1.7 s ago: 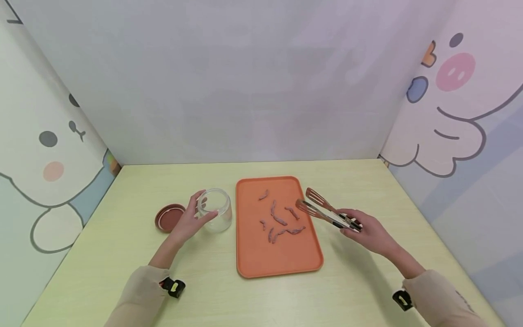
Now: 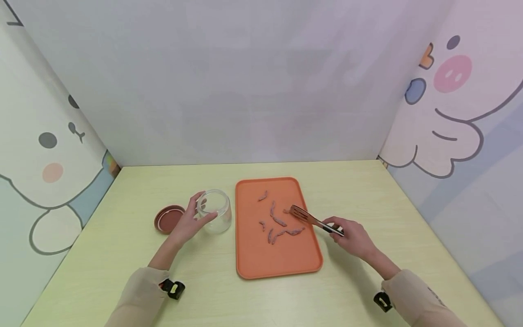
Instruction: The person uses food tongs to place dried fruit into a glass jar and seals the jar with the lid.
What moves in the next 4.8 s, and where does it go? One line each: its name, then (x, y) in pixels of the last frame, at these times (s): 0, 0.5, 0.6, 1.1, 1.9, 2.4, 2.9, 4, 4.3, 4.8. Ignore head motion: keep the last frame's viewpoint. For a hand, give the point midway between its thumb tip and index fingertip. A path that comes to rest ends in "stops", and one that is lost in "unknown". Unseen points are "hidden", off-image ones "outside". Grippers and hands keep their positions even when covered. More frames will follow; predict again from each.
metal food tongs: (317, 222) (318, 214) (317, 211) (310, 196) (278, 188) (256, 195) (246, 198) (276, 188) (289, 190) (304, 202)
dried fruit strip: (289, 213) (289, 202) (288, 199) (279, 185) (242, 180) (222, 190) (211, 193) hidden hidden hidden
right hand: (329, 232) (329, 223) (329, 221) (323, 207) (292, 196) (271, 201) (259, 205) (288, 196) (301, 198) (315, 210)

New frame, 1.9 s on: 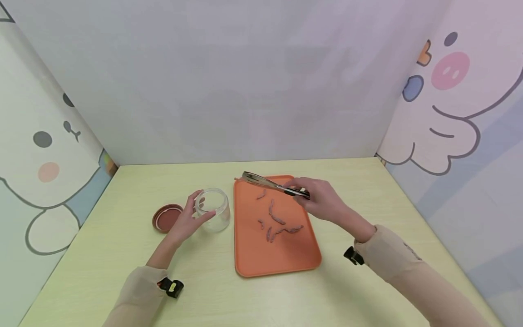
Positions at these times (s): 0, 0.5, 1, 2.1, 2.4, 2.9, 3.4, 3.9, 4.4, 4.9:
metal food tongs: (276, 186) (255, 193) (244, 197) (275, 186) (287, 188) (302, 200) (306, 213) (305, 222) stops
dried fruit strip: (240, 179) (220, 189) (210, 192) hidden hidden hidden hidden hidden hidden hidden
right hand: (290, 194) (270, 199) (257, 204) (286, 194) (299, 196) (313, 208) (318, 223) (317, 231) stops

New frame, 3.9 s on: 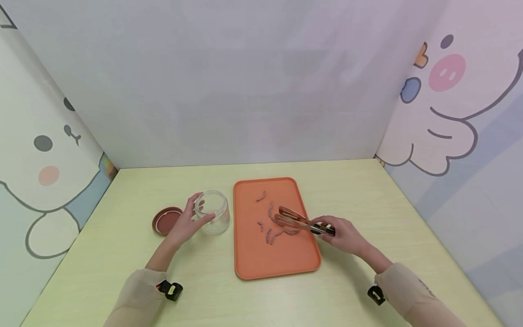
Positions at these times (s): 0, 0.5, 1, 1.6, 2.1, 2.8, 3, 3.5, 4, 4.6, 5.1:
metal food tongs: (305, 223) (304, 226) (304, 226) (304, 224) (306, 218) (304, 213) (301, 211) (284, 206) (266, 205) (248, 207) (238, 206)
dried fruit strip: (277, 223) (277, 223) (277, 222) (276, 219) (278, 212) (276, 204) (273, 202) (252, 197) (231, 197) (214, 201) (205, 203)
right hand: (317, 232) (318, 234) (316, 236) (318, 233) (319, 228) (316, 223) (313, 221) (297, 215) (279, 213) (261, 214) (253, 214)

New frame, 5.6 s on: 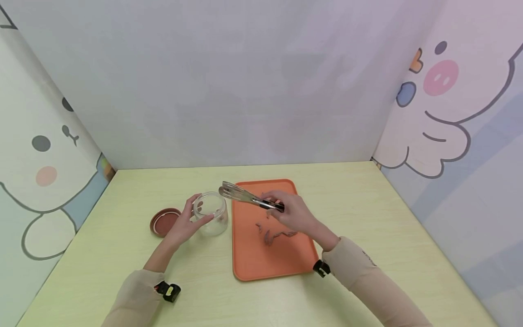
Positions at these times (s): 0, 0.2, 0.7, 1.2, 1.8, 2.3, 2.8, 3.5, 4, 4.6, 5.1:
metal food tongs: (252, 199) (263, 196) (280, 205) (284, 219) (283, 227) (281, 227) (282, 227) (283, 227) (288, 220) (297, 208) (294, 199)
short dried fruit strip: (259, 228) (259, 228) (259, 228) (259, 228) (259, 228) (259, 228) (258, 226) (257, 224) (262, 217) (270, 202) (267, 194)
right hand: (264, 207) (274, 206) (292, 215) (297, 228) (296, 235) (295, 236) (295, 237) (295, 237) (300, 229) (308, 218) (307, 209)

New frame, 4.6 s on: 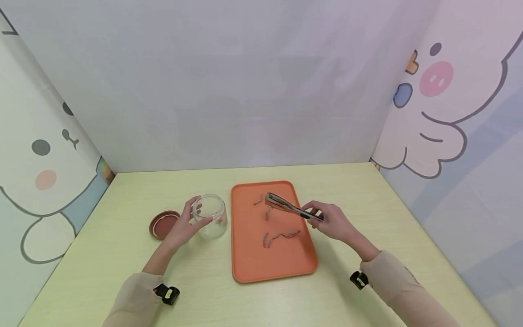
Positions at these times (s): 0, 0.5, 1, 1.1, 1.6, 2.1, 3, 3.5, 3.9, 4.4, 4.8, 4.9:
metal food tongs: (295, 209) (293, 200) (284, 193) (281, 193) (268, 195) (252, 201) (235, 206) (248, 199) (266, 193) (284, 204) (288, 214) (288, 216)
short dried fruit strip: (268, 203) (265, 195) (255, 189) (253, 188) (240, 191) (223, 199) hidden hidden hidden hidden hidden hidden
right hand: (307, 218) (305, 210) (297, 202) (295, 201) (282, 203) (266, 208) (248, 214) (260, 208) (278, 202) (295, 214) (300, 225) (299, 228)

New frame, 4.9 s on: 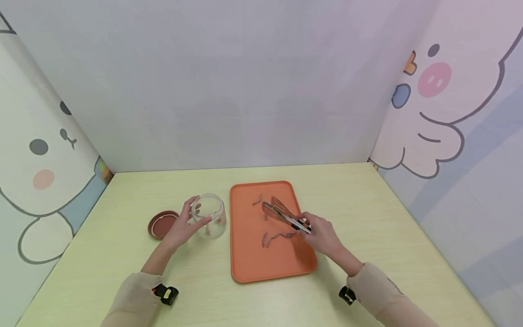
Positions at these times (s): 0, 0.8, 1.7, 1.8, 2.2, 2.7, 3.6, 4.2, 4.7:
metal food tongs: (287, 216) (285, 221) (288, 222) (289, 221) (293, 215) (294, 206) (270, 195) (252, 202) (244, 206)
dried fruit strip: (266, 215) (266, 215) (263, 210) (263, 209) (267, 200) (264, 192) (233, 182) (214, 191) (209, 196)
right hand: (298, 228) (296, 233) (301, 233) (302, 232) (305, 226) (307, 217) (285, 206) (267, 211) (259, 214)

